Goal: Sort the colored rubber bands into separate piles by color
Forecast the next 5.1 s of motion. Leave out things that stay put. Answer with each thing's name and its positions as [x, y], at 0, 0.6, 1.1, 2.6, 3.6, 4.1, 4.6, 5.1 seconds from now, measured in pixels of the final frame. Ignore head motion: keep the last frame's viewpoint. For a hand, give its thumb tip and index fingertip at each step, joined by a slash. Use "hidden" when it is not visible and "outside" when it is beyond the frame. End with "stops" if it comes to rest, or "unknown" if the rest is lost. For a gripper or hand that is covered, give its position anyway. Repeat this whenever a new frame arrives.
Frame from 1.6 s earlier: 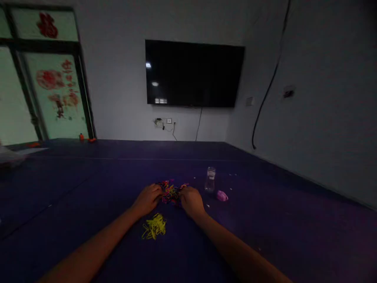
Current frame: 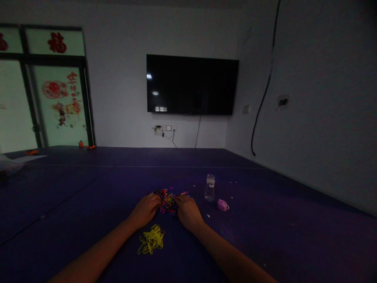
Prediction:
left hand: [159, 207]/[163, 209] [162, 210]/[164, 212] [160, 209]/[163, 212] [152, 227]/[151, 227] [157, 208]/[161, 207] [157, 205]/[158, 206] [159, 209]/[162, 211] [162, 212]/[159, 216]
right hand: [180, 209]/[173, 203] [185, 203]/[180, 200] [186, 202]/[183, 202] [160, 236]/[157, 237] [175, 212]/[168, 210] [175, 212]/[168, 210] [168, 217]/[157, 210] [182, 204]/[174, 201]

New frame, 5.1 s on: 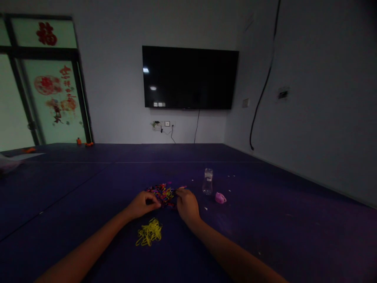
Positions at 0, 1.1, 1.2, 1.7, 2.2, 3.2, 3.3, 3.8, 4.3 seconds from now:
left hand: [161, 206]/[157, 210] [164, 203]/[162, 213] [164, 206]/[162, 216] [160, 204]/[164, 204] [159, 206]/[165, 204] [160, 206]/[165, 206] [160, 206]/[165, 205] [158, 203]/[165, 198] [153, 196]/[155, 196]
right hand: [180, 198]/[173, 195] [176, 193]/[175, 201] [172, 197]/[172, 208] [178, 192]/[176, 199] [174, 206]/[165, 204] [171, 206]/[164, 201] [171, 205]/[165, 201] [174, 202]/[169, 200] [176, 199]/[170, 196]

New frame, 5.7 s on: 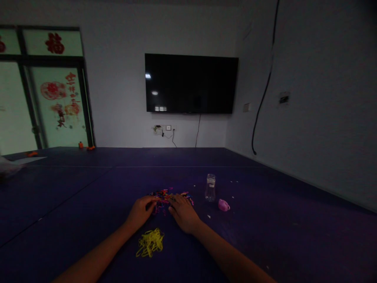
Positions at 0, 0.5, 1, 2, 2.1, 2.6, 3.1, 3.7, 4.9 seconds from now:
small bunch of yellow rubber bands: [171, 199] [171, 199] [169, 198] [167, 200] [166, 202] [166, 203] [160, 204] [155, 233] hidden
left hand: [156, 204]/[160, 201] [156, 205]/[162, 202] [156, 204]/[161, 202] [159, 201]/[159, 199] [159, 203]/[159, 200] [162, 205]/[162, 203] [159, 203]/[161, 201] [160, 208]/[162, 204] [157, 208]/[156, 220]
right hand: [170, 209]/[166, 201] [168, 212]/[166, 204] [166, 211]/[165, 201] [168, 209]/[163, 204] [170, 206]/[165, 206] [171, 203]/[165, 206] [164, 218]/[158, 208] [163, 220]/[158, 211] [168, 212]/[168, 217]

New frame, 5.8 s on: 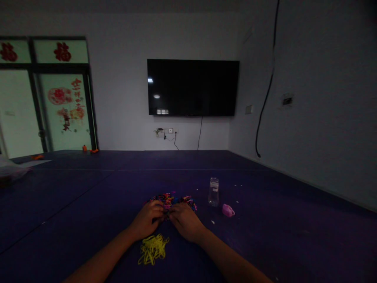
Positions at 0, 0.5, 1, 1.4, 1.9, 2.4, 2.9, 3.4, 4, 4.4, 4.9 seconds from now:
left hand: [161, 220]/[168, 222] [160, 217]/[167, 218] [161, 217]/[166, 218] [161, 217]/[166, 216] [160, 215]/[166, 216] [162, 218]/[168, 216] [165, 220]/[168, 216] [164, 220]/[166, 220] [163, 219]/[166, 220] [162, 216]/[167, 215] [160, 214]/[168, 213]
right hand: [170, 218]/[168, 221] [170, 219]/[168, 221] [170, 221]/[168, 221] [170, 219]/[168, 221] [169, 221]/[166, 221] [169, 224]/[164, 223] [169, 223]/[165, 222] [170, 222]/[162, 219] [169, 224]/[163, 218] [177, 211]/[171, 209] [189, 208]/[182, 203]

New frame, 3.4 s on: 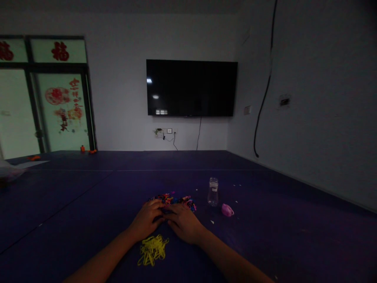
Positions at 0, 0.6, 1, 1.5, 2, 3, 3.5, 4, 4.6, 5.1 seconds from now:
left hand: [164, 220]/[165, 220] [163, 220]/[165, 220] [161, 217]/[166, 215] [160, 214]/[167, 213] [154, 214]/[157, 219] [151, 235]/[151, 244] [156, 210]/[163, 206] [156, 210]/[162, 204] [157, 212]/[163, 208] [154, 210]/[160, 206]
right hand: [169, 223]/[162, 219] [169, 224]/[162, 219] [176, 212]/[171, 209] [188, 208]/[181, 204] [182, 209]/[180, 211] [184, 205]/[181, 207] [182, 205]/[178, 207] stops

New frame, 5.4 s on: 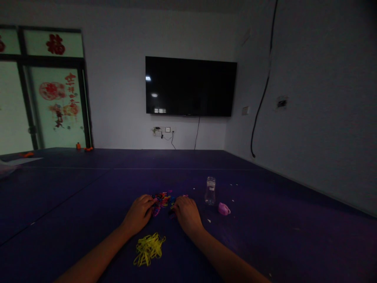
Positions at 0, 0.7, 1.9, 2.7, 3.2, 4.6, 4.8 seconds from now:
left hand: [151, 208]/[159, 202] [150, 207]/[156, 207] [150, 208]/[159, 203] [150, 208]/[160, 202] [163, 215]/[168, 209] stops

